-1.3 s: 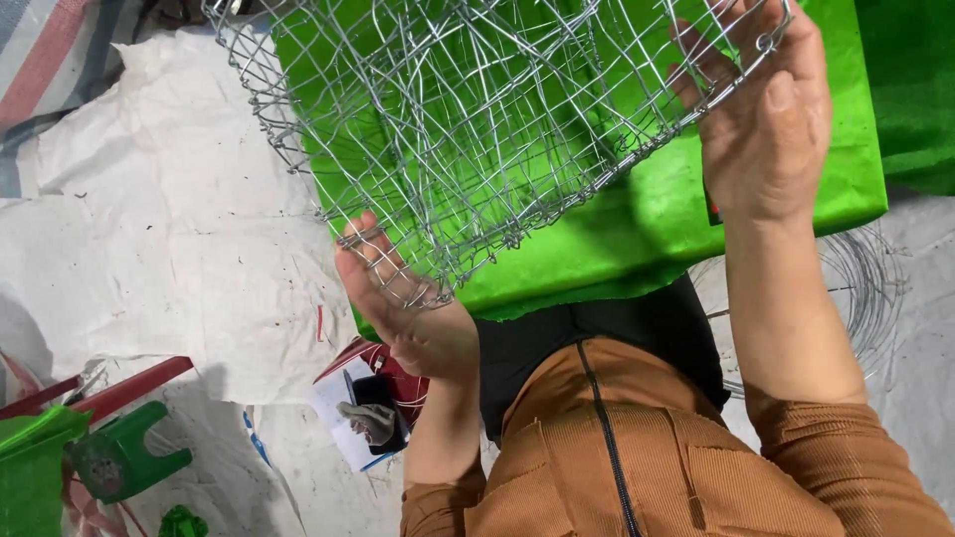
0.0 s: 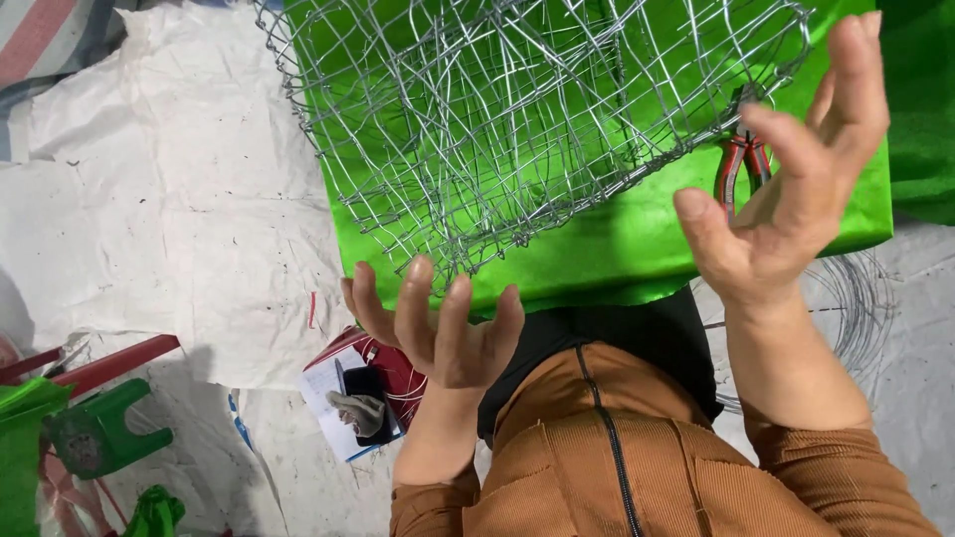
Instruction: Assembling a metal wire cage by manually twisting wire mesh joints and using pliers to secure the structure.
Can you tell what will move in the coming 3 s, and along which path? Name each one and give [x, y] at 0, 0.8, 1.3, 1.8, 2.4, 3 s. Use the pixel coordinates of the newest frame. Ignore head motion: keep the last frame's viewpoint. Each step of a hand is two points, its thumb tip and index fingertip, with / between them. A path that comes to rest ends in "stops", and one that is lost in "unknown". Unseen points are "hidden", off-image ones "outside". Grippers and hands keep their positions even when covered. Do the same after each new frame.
left hand: [509, 290]/[468, 282] [517, 255]/[485, 236] [568, 240]/[526, 196] [547, 229]/[534, 205] [534, 219]/[546, 210] [533, 223]/[545, 209]
right hand: [690, 190]/[735, 118] [620, 205]/[648, 155] [547, 211]/[553, 161] [567, 161]/[600, 162] [551, 144]/[584, 174] [551, 128]/[567, 161]

